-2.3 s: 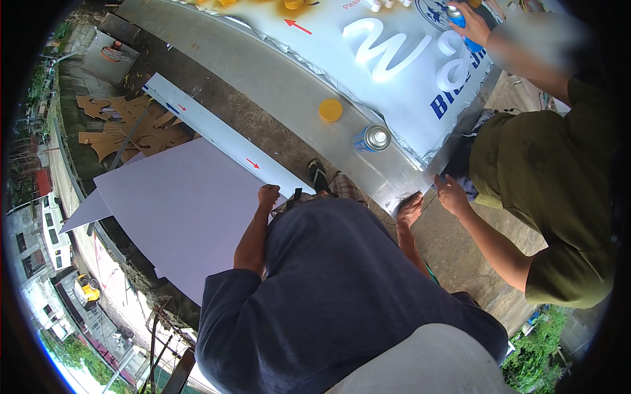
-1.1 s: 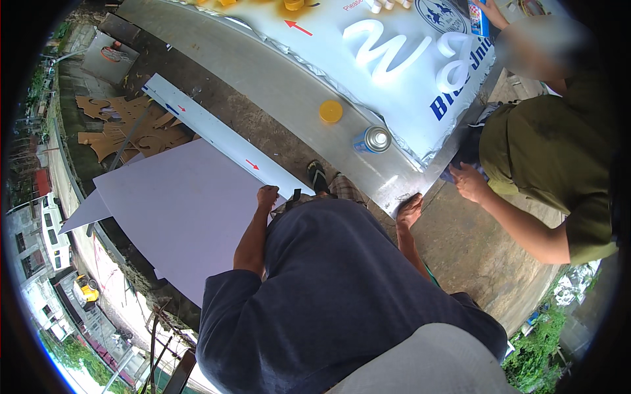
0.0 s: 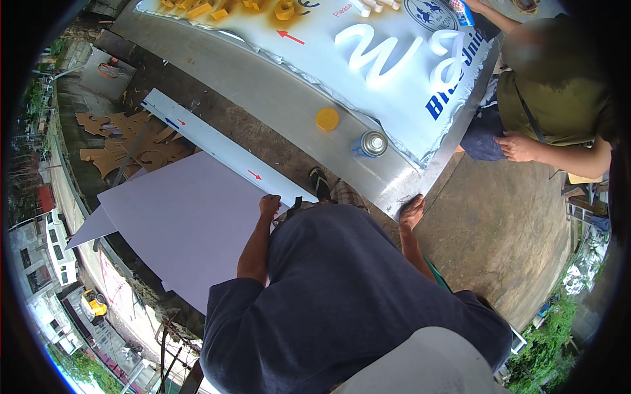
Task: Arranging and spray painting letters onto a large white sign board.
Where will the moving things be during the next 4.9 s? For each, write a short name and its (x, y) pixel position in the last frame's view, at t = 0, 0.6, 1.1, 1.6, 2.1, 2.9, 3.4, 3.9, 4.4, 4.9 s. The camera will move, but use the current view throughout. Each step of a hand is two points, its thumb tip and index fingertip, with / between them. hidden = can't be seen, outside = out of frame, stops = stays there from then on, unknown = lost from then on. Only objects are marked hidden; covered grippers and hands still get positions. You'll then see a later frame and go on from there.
left hand: (279, 197)/(280, 200) (279, 196)/(281, 200) (269, 167)/(272, 171) (283, 91)/(278, 64) (455, 348)/(551, 352) (288, 184)/(290, 190) (279, 245)/(279, 239) (286, 286)/(289, 282) (288, 241)/(290, 236) (259, 148)/(260, 144)
right hand: (421, 196)/(418, 197) (421, 196)/(420, 198) (419, 195)/(419, 197) (419, 195)/(419, 196) (420, 195)/(418, 198) (419, 195)/(416, 198) (423, 189)/(423, 190) (426, 181)/(422, 181) (427, 182)/(421, 181) (431, 185)/(425, 187)

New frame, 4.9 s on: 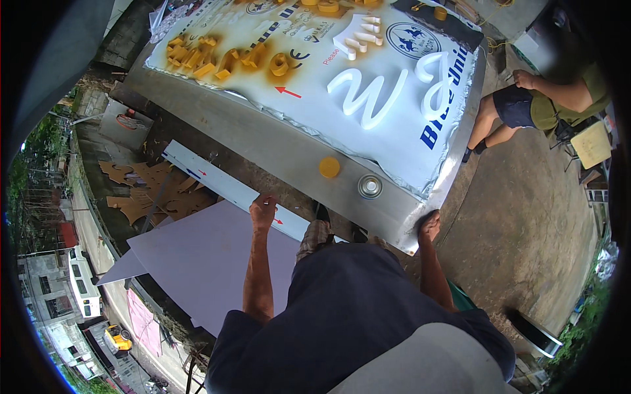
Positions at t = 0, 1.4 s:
left hand: (273, 198)/(274, 195) (254, 157)/(257, 164)

